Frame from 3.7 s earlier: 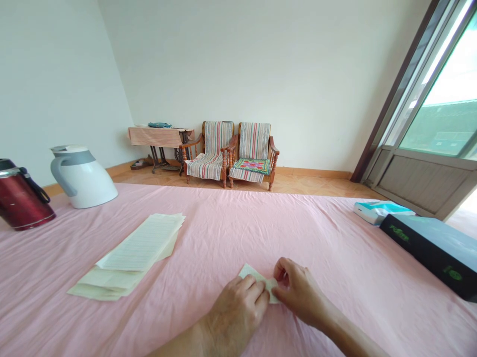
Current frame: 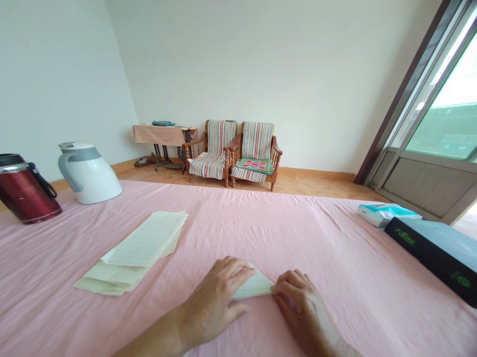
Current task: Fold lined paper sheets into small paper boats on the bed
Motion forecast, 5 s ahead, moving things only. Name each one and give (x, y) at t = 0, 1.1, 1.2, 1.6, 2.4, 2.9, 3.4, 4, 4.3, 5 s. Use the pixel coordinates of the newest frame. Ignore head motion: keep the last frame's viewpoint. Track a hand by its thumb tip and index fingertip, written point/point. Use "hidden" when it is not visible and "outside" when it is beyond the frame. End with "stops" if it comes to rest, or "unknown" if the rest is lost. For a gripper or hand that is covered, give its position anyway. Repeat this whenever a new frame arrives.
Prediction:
left hand: (245, 305)/(260, 279) (233, 296)/(230, 287) (233, 297)/(230, 289) (236, 295)/(235, 285) (222, 284)/(224, 281) (223, 290)/(222, 283) (223, 290)/(224, 289) (228, 293)/(229, 301) (227, 313)/(231, 302) (225, 298)/(223, 307)
right hand: (279, 292)/(274, 303) (277, 295)/(272, 305) (278, 296)/(272, 305) (280, 298)/(273, 309) (272, 290)/(275, 305) (274, 299)/(269, 302) (274, 300)/(267, 302) (274, 299)/(267, 302) (274, 299)/(267, 302) (275, 309)/(271, 302)

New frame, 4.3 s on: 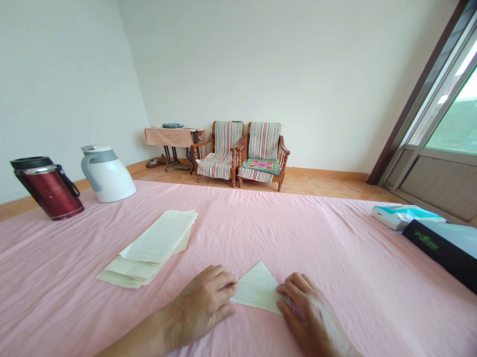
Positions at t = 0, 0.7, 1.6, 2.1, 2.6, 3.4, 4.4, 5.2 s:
small folded lined paper: (259, 290) (262, 289) (259, 281) (260, 282) (259, 281) (262, 280) (272, 289) (268, 284)
left hand: (239, 310)/(242, 299) (236, 295)/(234, 304) (236, 282)/(243, 267) (236, 280)/(241, 277) (241, 292)/(237, 297) (241, 286)/(239, 300) (272, 304)/(272, 298) (268, 297)/(279, 294)
right hand: (284, 299)/(277, 302) (286, 310)/(282, 302) (285, 286)/(290, 300) (290, 289)/(285, 284) (287, 301)/(277, 300) (283, 298)/(276, 294) (285, 281)/(280, 277) (293, 290)/(284, 293)

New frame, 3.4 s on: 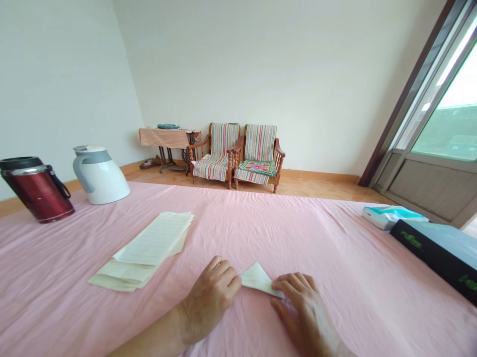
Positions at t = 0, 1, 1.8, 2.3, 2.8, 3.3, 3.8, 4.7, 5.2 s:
small folded lined paper: (257, 280) (267, 288) (264, 283) (264, 282) (265, 287) stops
left hand: (237, 286)/(235, 299) (267, 302)/(268, 296) (263, 295)/(274, 293) (262, 296)/(275, 293) (258, 292)/(267, 294) (261, 289)/(266, 290) (263, 293)/(260, 295) (265, 295)/(271, 294) (266, 295)/(273, 292)
right hand: (278, 297)/(271, 293) (280, 280)/(275, 277) (288, 288)/(279, 291) (293, 293)/(280, 290) (283, 286)/(279, 289) (288, 287)/(276, 289) (283, 285)/(281, 296) (282, 281)/(279, 287) (284, 281)/(281, 288)

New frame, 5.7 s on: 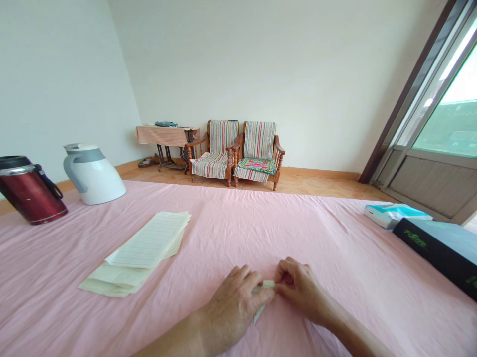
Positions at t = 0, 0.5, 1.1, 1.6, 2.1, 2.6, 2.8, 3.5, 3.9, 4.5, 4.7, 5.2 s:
small folded lined paper: (264, 292) (265, 293) (265, 292) (264, 293) (265, 295) (252, 295) stops
left hand: (266, 301)/(269, 302) (267, 301)/(271, 300) (268, 301)/(269, 303) (268, 302)/(272, 301) (266, 300)/(271, 302) (226, 270)/(228, 271) (230, 271)/(223, 276) (217, 287)/(230, 285) (227, 289)/(230, 292) (228, 293)/(231, 290) (226, 297)/(231, 289) (221, 283)/(233, 285)
right hand: (282, 285)/(280, 288) (285, 277)/(281, 281) (284, 282)/(279, 280) (283, 284)/(279, 278) (289, 281)/(278, 283) (289, 299)/(270, 299) (291, 302)/(271, 301) (289, 300)/(271, 299) (290, 303)/(270, 298) (289, 299)/(271, 298) stops

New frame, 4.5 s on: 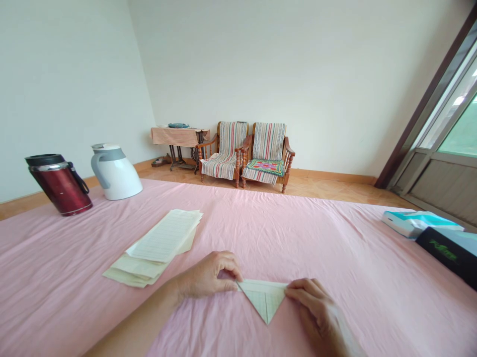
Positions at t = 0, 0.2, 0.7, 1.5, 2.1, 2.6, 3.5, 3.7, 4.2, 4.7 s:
left hand: (240, 291)/(243, 288) (239, 295)/(244, 288) (234, 281)/(245, 284) (238, 287)/(249, 275) (249, 274)/(247, 279) (247, 279)/(244, 282) (238, 282)/(241, 288) (236, 282)/(242, 282) (246, 299)/(248, 300) (247, 326)/(251, 288)
right hand: (302, 303)/(283, 299) (302, 305)/(283, 300) (302, 302)/(283, 300) (301, 304)/(283, 300) (299, 303)/(283, 299) (301, 302)/(283, 300) (301, 304)/(284, 300) (303, 305)/(284, 300) (300, 307)/(283, 294) (294, 312)/(283, 292)

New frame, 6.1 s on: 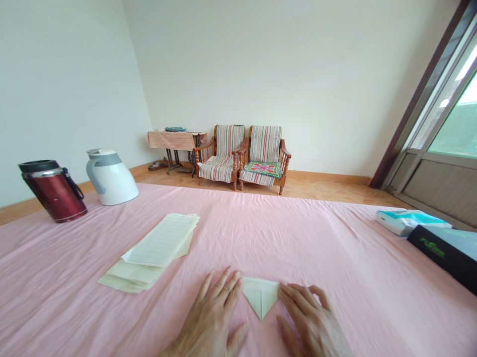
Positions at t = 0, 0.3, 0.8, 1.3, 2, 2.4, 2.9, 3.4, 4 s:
small folded lined paper: (261, 295) (261, 294) (257, 285) (264, 283) (273, 292) (275, 293) (272, 287) (266, 273) (260, 261)
left hand: (241, 325)/(247, 284) (239, 325)/(244, 284) (248, 315)/(246, 267) (257, 306)/(264, 276) (256, 297)/(272, 285) (257, 295)/(271, 297) (255, 292)/(265, 305) (245, 278)/(252, 289) (247, 270)/(246, 276)
right hand: (292, 313)/(278, 294) (291, 305)/(285, 285) (290, 284)/(281, 274) (279, 266)/(272, 267) (271, 279)/(267, 282) (270, 275)/(265, 282) (267, 278)/(265, 286) (277, 269)/(275, 281) (281, 270)/(273, 258)

